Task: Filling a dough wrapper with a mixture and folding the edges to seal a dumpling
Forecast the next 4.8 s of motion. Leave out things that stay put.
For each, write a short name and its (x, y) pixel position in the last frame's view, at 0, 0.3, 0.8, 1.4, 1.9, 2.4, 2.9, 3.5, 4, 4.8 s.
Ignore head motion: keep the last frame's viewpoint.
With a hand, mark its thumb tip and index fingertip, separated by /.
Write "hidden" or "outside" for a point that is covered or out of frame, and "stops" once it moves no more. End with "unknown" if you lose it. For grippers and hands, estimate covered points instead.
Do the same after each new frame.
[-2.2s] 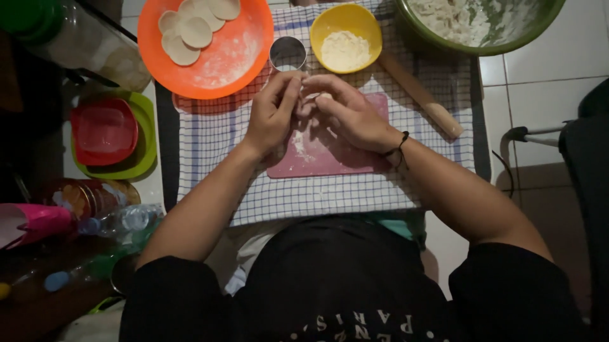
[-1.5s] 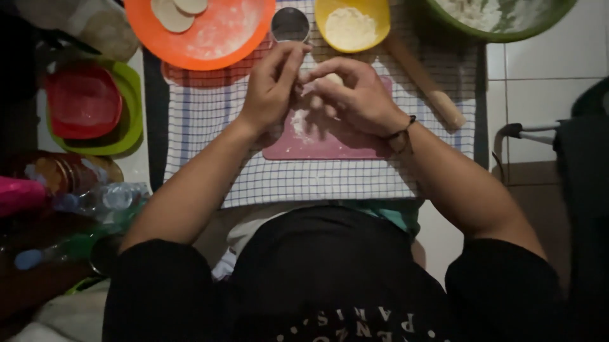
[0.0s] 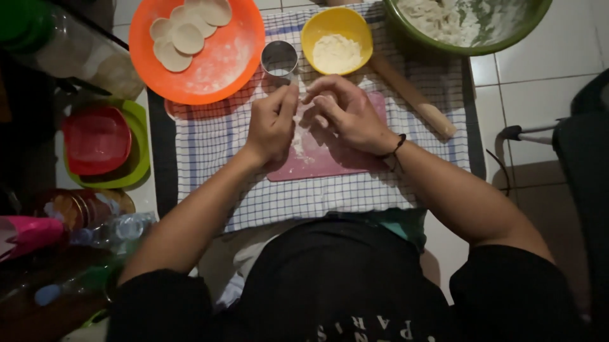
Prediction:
left hand: (294, 89)/(294, 119) (303, 93)/(302, 126) (303, 102)/(306, 127) (294, 89)/(296, 125) (295, 90)/(300, 122) (292, 87)/(293, 124) (289, 86)/(287, 125) (292, 86)/(288, 125) (292, 85)/(289, 123) (290, 91)/(290, 122)
right hand: (309, 102)/(300, 94) (308, 116)/(300, 98) (319, 104)/(326, 129) (311, 107)/(306, 110) (310, 117)/(303, 109) (309, 120)/(298, 97) (317, 98)/(311, 99) (335, 77)/(353, 121) (326, 91)/(315, 94) (328, 106)/(341, 116)

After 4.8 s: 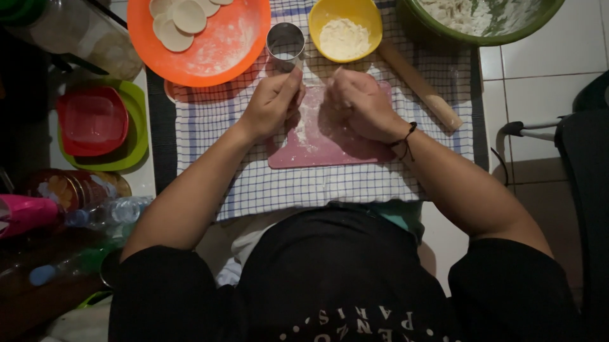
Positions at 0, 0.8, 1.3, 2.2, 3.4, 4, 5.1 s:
right hand: (334, 89)/(348, 100) (313, 100)/(309, 83) (321, 89)/(311, 88) (305, 103)/(312, 78) (327, 81)/(328, 110) (325, 81)/(315, 54) (334, 69)/(342, 109)

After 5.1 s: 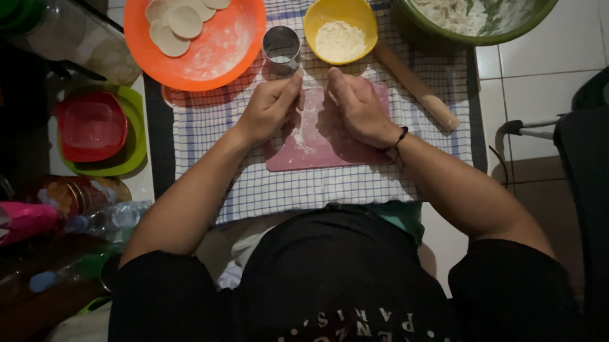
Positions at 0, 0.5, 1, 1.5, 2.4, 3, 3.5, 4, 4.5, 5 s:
small piece of dough: hidden (335, 89) hidden hidden (337, 102) (338, 102) (336, 101) (334, 93) (331, 84) (330, 72)
right hand: (333, 71)/(341, 110) (317, 96)/(312, 87) (323, 92)/(323, 108) (323, 87)/(323, 111) (319, 103)/(326, 120) (316, 106)/(323, 121) (312, 104)/(323, 118) (342, 63)/(356, 91) (335, 66)/(308, 63) (324, 74)/(306, 73)

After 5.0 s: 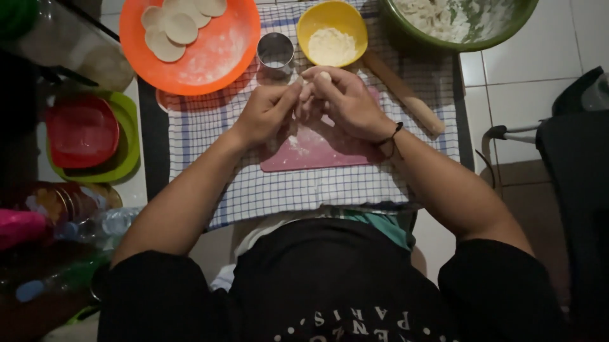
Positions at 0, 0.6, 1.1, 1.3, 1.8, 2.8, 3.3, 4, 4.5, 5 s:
small piece of dough: (324, 77) (321, 90) (318, 101) (318, 98) (321, 97) (327, 95) (320, 106) (325, 102) (321, 103) (331, 101)
left hand: (295, 88)/(297, 118) (296, 86)/(297, 115) (296, 88)/(297, 115) (293, 82)/(294, 113) (293, 83)/(297, 114) (291, 83)/(293, 115) (356, 180)/(363, 175) (384, 281)/(407, 249) (366, 245)/(395, 207) (433, 303)/(492, 252)
right hand: (318, 78)/(301, 77) (324, 79)/(333, 121) (311, 82)/(296, 103) (307, 107)/(300, 102) (315, 86)/(320, 113) (311, 95)/(308, 98) (303, 108)/(300, 108) (307, 103)/(305, 105) (303, 104)/(302, 106) (314, 104)/(309, 99)

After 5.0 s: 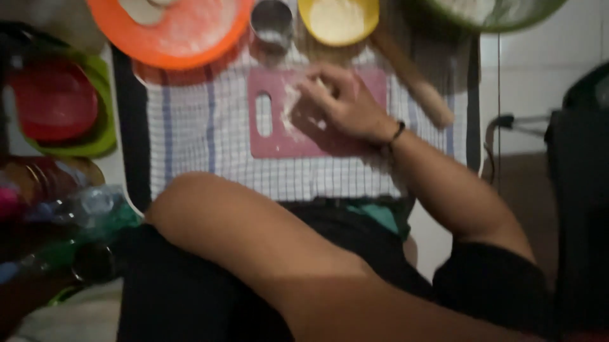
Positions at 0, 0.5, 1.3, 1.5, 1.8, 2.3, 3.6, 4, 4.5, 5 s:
small piece of dough: (324, 87) (321, 91) (316, 97) (308, 93) (313, 90) (309, 98) (318, 111) (316, 109) (314, 106) (312, 102)
left hand: (423, 328)/(493, 279) (311, 74)/(331, 78) (302, 74)/(318, 75) (299, 72)/(315, 61) (306, 83)/(314, 60) (283, 55)/(308, 52) (276, 51)/(306, 66) (282, 55)/(311, 70) (281, 55)/(309, 69) (283, 56)/(314, 71)
right hand: (305, 91)/(300, 84) (313, 98)/(300, 88) (307, 107)/(310, 107) (299, 106)/(296, 86) (307, 95)/(295, 94) (292, 117)/(287, 98) (296, 114)/(297, 110) (303, 101)/(292, 99) (305, 102)/(314, 121) (299, 108)/(285, 90)

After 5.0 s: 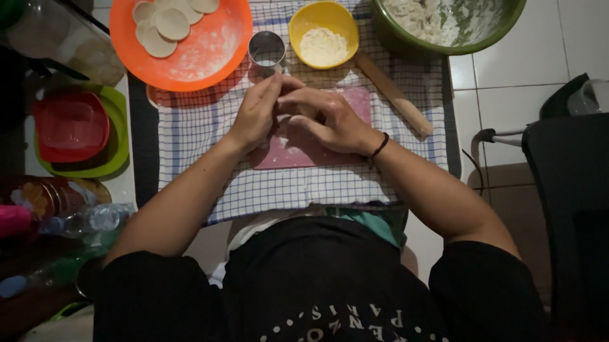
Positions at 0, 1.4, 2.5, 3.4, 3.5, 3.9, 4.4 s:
small piece of dough: (305, 112) hidden (306, 91) (299, 89) (296, 88) (292, 91) (298, 85)
left hand: (279, 73)/(307, 86) (273, 69)/(294, 76) (299, 96)/(305, 78) (301, 97)/(296, 84) (298, 93)/(296, 86) (305, 98)/(300, 80) (297, 90)/(299, 87)
right hand: (295, 118)/(281, 102) (299, 112)/(297, 123) (300, 109)/(316, 58) (307, 97)/(303, 90) (304, 99)/(300, 91) (298, 102)/(299, 86) (302, 96)/(302, 80)

